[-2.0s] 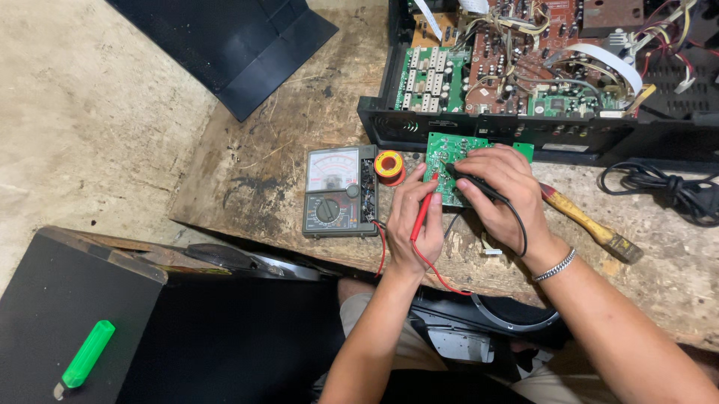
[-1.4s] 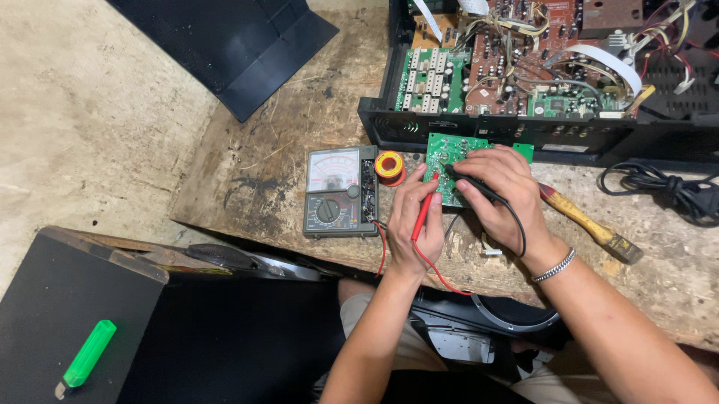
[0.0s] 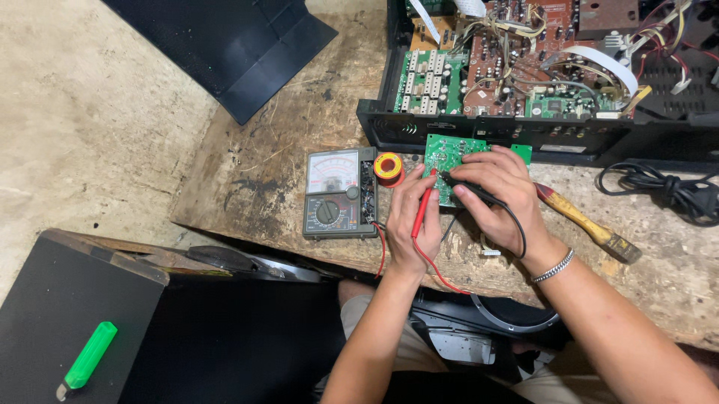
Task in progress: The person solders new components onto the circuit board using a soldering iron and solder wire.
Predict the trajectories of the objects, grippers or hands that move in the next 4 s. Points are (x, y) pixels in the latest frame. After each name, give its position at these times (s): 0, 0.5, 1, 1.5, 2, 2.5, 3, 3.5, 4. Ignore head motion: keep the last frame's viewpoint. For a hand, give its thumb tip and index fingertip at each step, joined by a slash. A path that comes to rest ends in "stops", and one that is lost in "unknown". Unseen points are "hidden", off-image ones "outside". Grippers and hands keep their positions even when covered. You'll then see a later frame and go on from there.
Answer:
right hand: (455, 186)/(452, 179) (454, 185)/(451, 178) (455, 186)/(452, 179) (454, 182)/(451, 171) (452, 178)/(447, 166) (453, 177)/(446, 165) (453, 186)/(446, 175) stops

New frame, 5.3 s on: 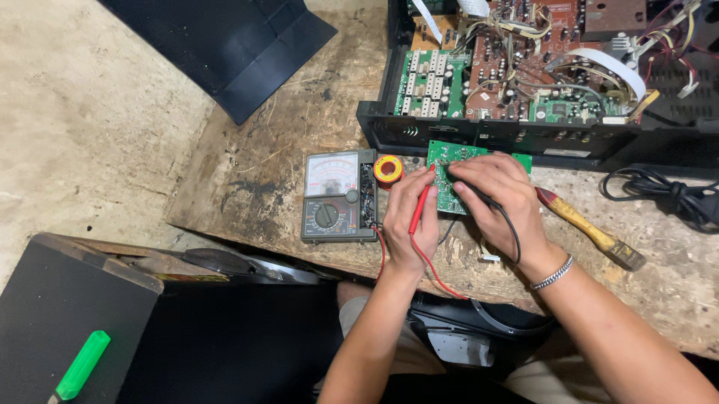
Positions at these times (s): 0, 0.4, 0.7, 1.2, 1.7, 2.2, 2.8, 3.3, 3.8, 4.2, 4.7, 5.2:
red multimeter probe: (421, 201) (423, 201) (424, 202) (400, 210) stops
left hand: (432, 189)/(434, 173) (433, 188)/(434, 174) (434, 190)/(435, 176) (413, 198)/(415, 192) stops
right hand: (454, 183)/(449, 172) (457, 183)/(449, 174) (457, 189)/(449, 179) (460, 194)/(453, 183) (456, 193)/(451, 186) (461, 198)/(453, 190) stops

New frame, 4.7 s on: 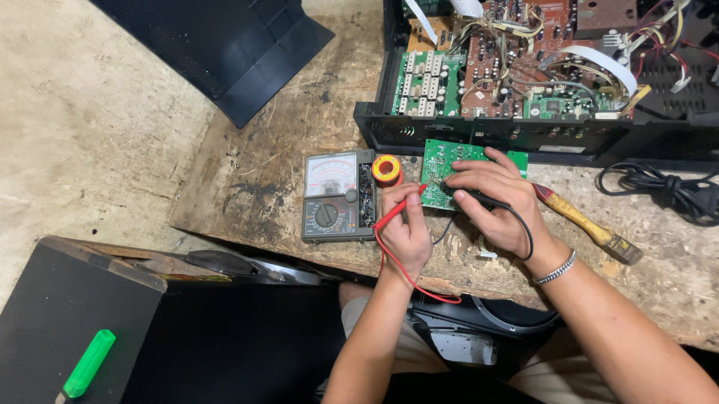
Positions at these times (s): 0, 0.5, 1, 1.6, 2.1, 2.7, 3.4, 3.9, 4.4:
red multimeter probe: (400, 206) (400, 208) (401, 209) (399, 207) (401, 207) (396, 221) hidden hidden hidden
black multimeter probe: (476, 195) (475, 195) (473, 191) (475, 193) (476, 193) (479, 216) hidden hidden hidden
blue and yellow desoldering pump: hidden hidden hidden hidden hidden outside hidden hidden (556, 325)
left hand: (411, 195)/(416, 191) (413, 195)/(417, 190) (414, 195)/(417, 191) (411, 194)/(415, 190) (412, 194)/(416, 190) (410, 207)/(409, 196) (438, 304)/(443, 293) (444, 326)/(447, 315) (539, 390)/(533, 300)
right hand: (457, 190)/(451, 187) (456, 192)/(448, 188) (455, 190)/(447, 183) (456, 190)/(448, 186) (457, 189)/(449, 186) (469, 216)/(458, 202) unknown

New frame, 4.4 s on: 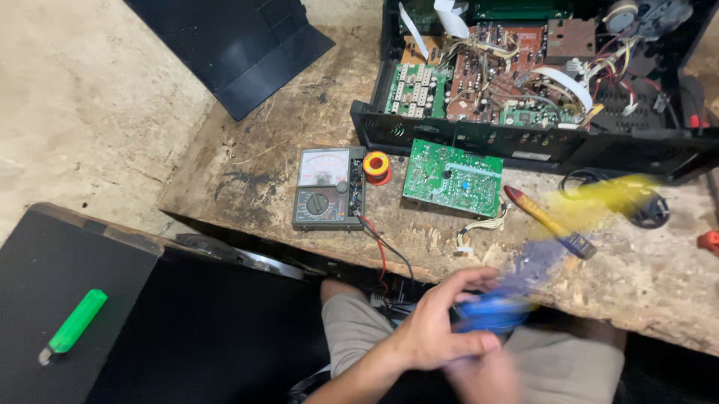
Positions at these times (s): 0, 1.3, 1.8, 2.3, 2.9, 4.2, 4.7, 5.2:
blue and yellow desoldering pump: (511, 292) (347, 292) (295, 218) (306, 150) (315, 155) (320, 152) (321, 152) (324, 138)
orange soldering iron: (709, 241) hidden hidden (593, 170) (519, 196) (499, 210) stops
left hand: (493, 344)/(494, 274) (351, 313)/(338, 288) (314, 244)/(305, 221) (301, 169)/(299, 127) (311, 182)/(308, 142) (319, 183)/(312, 140) (319, 182)/(313, 141) (322, 164)/(308, 129)

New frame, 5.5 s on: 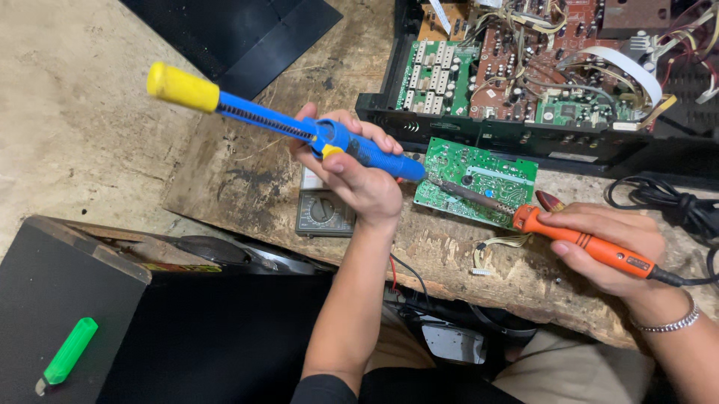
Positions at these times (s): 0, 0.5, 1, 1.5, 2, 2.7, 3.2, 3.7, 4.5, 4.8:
blue and yellow desoldering pump: (321, 136) (334, 126) (298, 152) (408, 379) (343, 387) (369, 202) (372, 164) (353, 222) (336, 163) (335, 156)
orange soldering iron: (529, 219) (527, 219) (546, 217) (408, 333) (429, 344) (606, 268) (647, 301) (652, 305) (619, 292) (617, 285)
orange and yellow solder spool: (386, 167) (386, 167) (386, 167) (386, 167) (386, 167) (386, 167) (389, 173) (408, 238) (529, 326) (527, 323)
left hand: (329, 158)/(314, 114) (339, 146)/(327, 102) (294, 179)/(282, 127) (403, 400)/(417, 354) (445, 384)/(447, 363) (380, 203)/(362, 163) (395, 177)/(371, 150) (393, 244)/(384, 213) (343, 168)/(301, 133) (353, 171)/(312, 139)
right hand: (554, 241)/(549, 221) (554, 240)/(550, 219) (580, 237)/(569, 213) (459, 384)/(418, 344) (461, 391)/(428, 368) (657, 311)/(636, 268) (691, 353)/(676, 305) (663, 360)/(662, 327) (523, 360)/(612, 320) (518, 363)/(607, 317)

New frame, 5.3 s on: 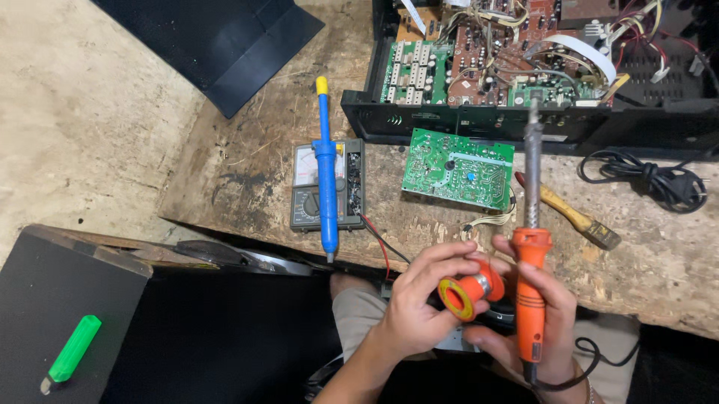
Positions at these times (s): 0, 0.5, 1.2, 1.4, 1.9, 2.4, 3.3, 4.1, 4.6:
orange soldering iron: (531, 246) (519, 257) (525, 164) (520, 165) (514, 160) (514, 149) (516, 149) stops
orange and yellow solder spool: (470, 291) (459, 301) (375, 167) (375, 168) (376, 167) (379, 163) (393, 159) (389, 157) (379, 177)
left hand: (482, 307)/(475, 266) (473, 318)/(467, 279) (382, 171)/(365, 156) (377, 171)/(363, 155) (379, 171)/(363, 154) (380, 168)/(365, 152) (394, 165)/(381, 146) (393, 162)/(378, 147) (389, 184)/(360, 164)
right hand: (476, 340)/(522, 268) (502, 295)/(531, 283) (560, 163)/(551, 157) (552, 156)/(540, 157) (543, 146)/(530, 151) (543, 128)/(525, 138) (546, 127)/(529, 138) (545, 137)/(528, 142) (548, 137)/(530, 142)

